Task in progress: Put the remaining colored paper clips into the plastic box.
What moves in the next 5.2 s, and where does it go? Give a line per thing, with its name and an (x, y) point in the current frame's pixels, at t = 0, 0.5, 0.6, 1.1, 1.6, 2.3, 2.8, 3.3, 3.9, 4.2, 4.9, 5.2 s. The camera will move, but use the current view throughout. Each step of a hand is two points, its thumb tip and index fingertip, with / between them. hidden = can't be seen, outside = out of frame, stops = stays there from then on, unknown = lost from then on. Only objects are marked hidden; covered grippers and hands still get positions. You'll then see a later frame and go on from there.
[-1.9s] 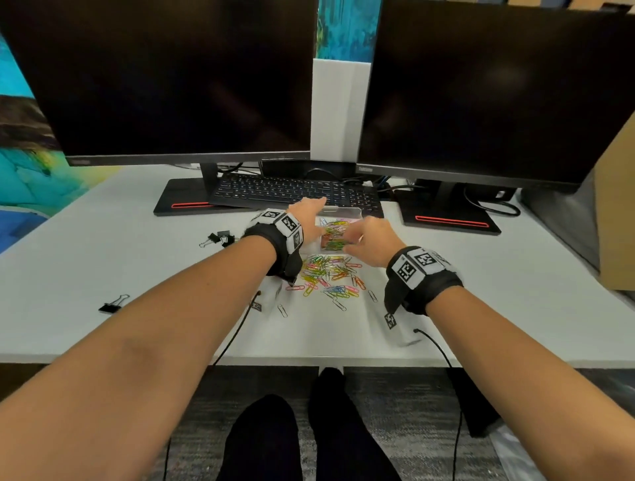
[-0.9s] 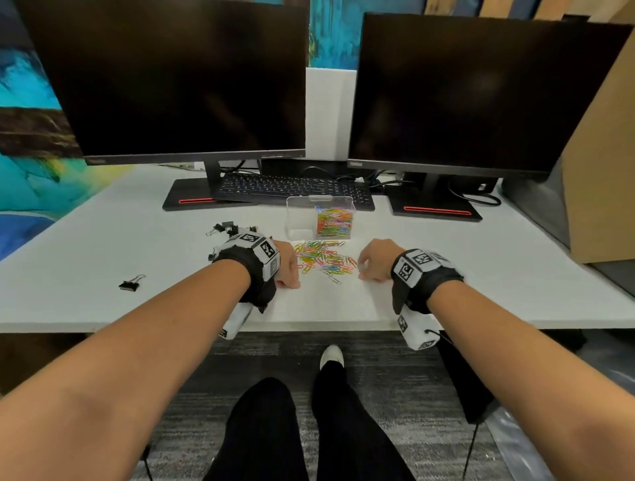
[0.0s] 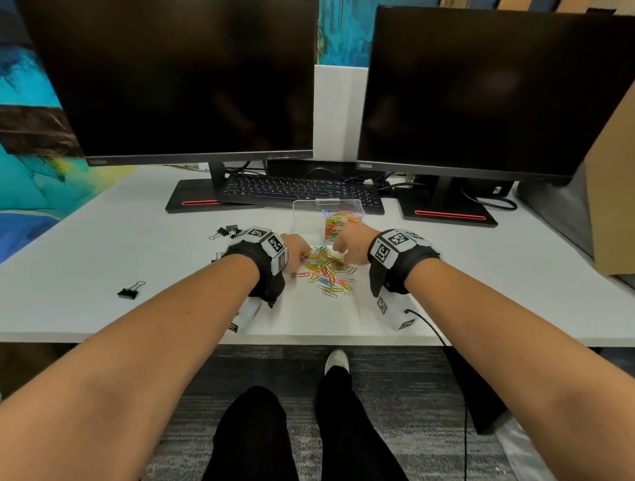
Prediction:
small bunch of yellow-green paper clips: hidden hidden hidden (328, 267) (333, 261) (334, 233) (336, 238) (352, 197) (343, 214) stops
left hand: (292, 259)/(296, 263) (299, 260)/(294, 256) (307, 270)/(292, 259) (323, 277)/(317, 256) (332, 263)/(319, 257) (325, 235)/(316, 238) (336, 239)/(328, 241) (346, 201)/(341, 209) (335, 210)/(339, 209) (336, 203)/(338, 202) (341, 207)/(339, 207) (344, 208)/(335, 207)
right hand: (352, 254)/(345, 250) (336, 255)/(323, 255) (343, 252)/(329, 253) (342, 267)/(334, 257) (342, 261)/(338, 255) (354, 225)/(355, 223) (346, 204)/(344, 198) (372, 198)/(363, 199) (350, 206)/(348, 214) (357, 205)/(353, 210) (353, 206)/(349, 210) (346, 212)/(353, 206)

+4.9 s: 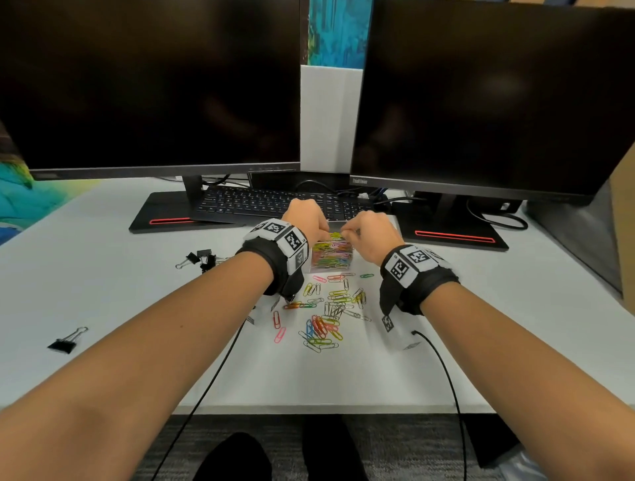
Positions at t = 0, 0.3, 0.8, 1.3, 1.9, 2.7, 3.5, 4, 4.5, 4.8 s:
left hand: (331, 231)/(328, 230) (334, 232)/(324, 230) (326, 223)/(320, 219) (327, 236)/(321, 230) (312, 223)/(320, 222) (314, 284)/(325, 267) (266, 315)/(276, 298) (307, 339)/(300, 317) (317, 340)/(295, 290) (321, 344)/(299, 289)
right hand: (344, 230)/(340, 234) (336, 236)/(345, 228) (348, 226)/(350, 219) (338, 240)/(353, 226) (344, 226)/(350, 225) (373, 275)/(366, 267) (354, 322)/(371, 306) (339, 318)/(339, 306) (342, 317)/(343, 305) (342, 310)/(338, 307)

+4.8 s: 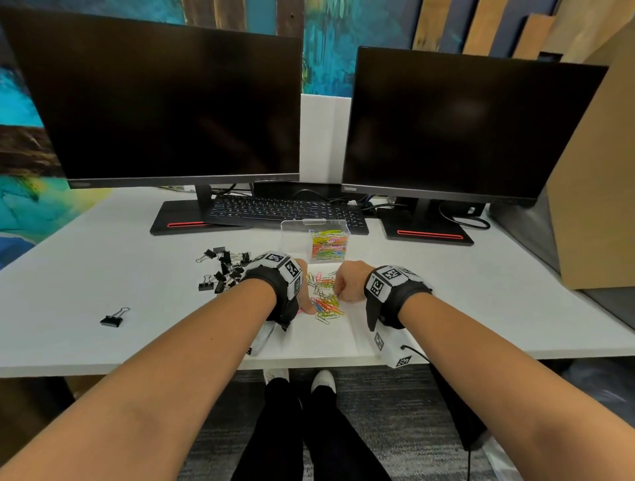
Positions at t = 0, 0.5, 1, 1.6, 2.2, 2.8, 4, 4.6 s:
pile of colored paper clips: (324, 297) (324, 297) (324, 297) (324, 297) (324, 297) (324, 297) (336, 299) (339, 300)
left hand: (325, 316)/(302, 279) (316, 317)/(301, 281) (315, 315)/(295, 276) (319, 313)/(296, 281) (322, 314)/(297, 283) (323, 308)/(308, 279) (334, 290)/(335, 286) (347, 292)/(348, 285)
right hand: (340, 292)/(336, 291) (340, 215)/(334, 217) (324, 271)/(319, 265) (324, 279)/(319, 279) (328, 223)/(319, 225) (365, 278)/(365, 276) (349, 277)/(366, 275) (354, 277)/(368, 272)

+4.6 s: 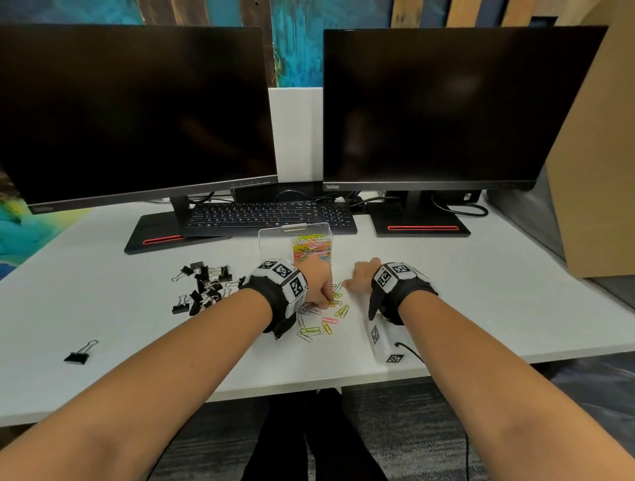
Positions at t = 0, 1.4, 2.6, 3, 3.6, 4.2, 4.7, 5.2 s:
pile of colored paper clips: (325, 310) (316, 304) (322, 313) (329, 312) (312, 311) stops
left hand: (331, 302)/(334, 294) (299, 249)/(302, 251) (320, 327)/(310, 290) (319, 309)/(316, 296) (310, 282)/(312, 276) (299, 240)/(301, 237) (312, 229)/(313, 223) (309, 228)/(312, 221)
right hand: (343, 281)/(359, 274) (345, 288)/(351, 282) (336, 318)/(329, 300) (335, 306)/(328, 298) (328, 268)/(329, 269) (323, 224)/(320, 219) (337, 223)/(328, 224) (328, 233)/(320, 235)

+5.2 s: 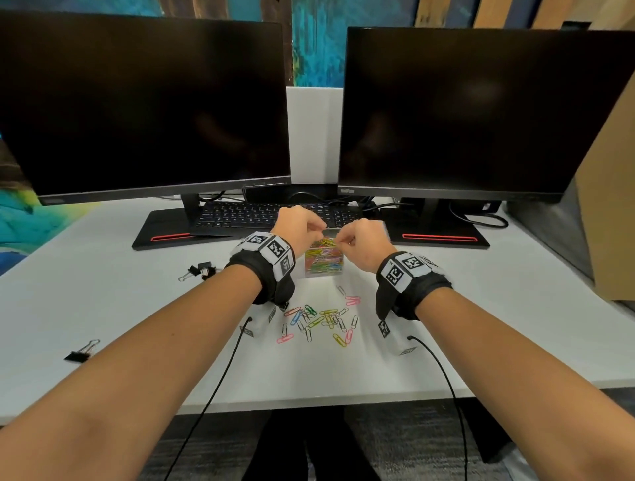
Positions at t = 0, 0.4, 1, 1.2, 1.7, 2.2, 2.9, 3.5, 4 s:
pile of colored paper clips: (320, 320) (320, 320) (318, 317) (317, 316) (317, 319) (322, 316) (323, 305) stops
left hand: (322, 233)/(325, 226) (309, 298)/(309, 281) (304, 332)/(304, 305) (310, 315)/(308, 299) (302, 325)/(296, 309) (334, 335)/(302, 310) (315, 289)/(306, 280) (315, 254)/(309, 250) (327, 226)/(327, 223)
right hand: (342, 240)/(334, 241) (350, 293)/(340, 291) (332, 329)/(328, 300) (324, 305)/(320, 293) (328, 300)/(328, 299) (327, 334)/(319, 300) (331, 288)/(330, 284) (326, 233)/(323, 231) (348, 239)/(342, 237)

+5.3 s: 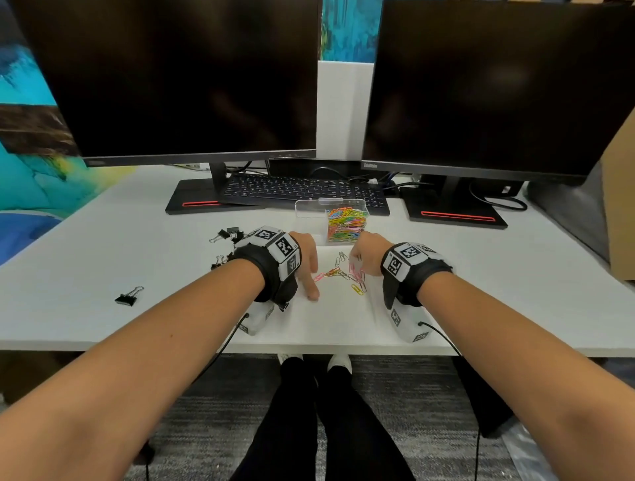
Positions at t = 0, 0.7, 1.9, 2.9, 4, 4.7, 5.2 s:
left hand: (321, 297)/(311, 272) (331, 265)/(349, 242) (338, 291)/(326, 262) (335, 294)/(327, 259) (326, 292)/(323, 259) (329, 292)/(324, 259) (330, 288)/(325, 263)
right hand: (360, 265)/(358, 263) (358, 297)/(372, 281) (345, 290)/(347, 268) (348, 268)/(343, 264) (352, 195)/(354, 192) (356, 279)/(352, 262) (360, 279)/(354, 271)

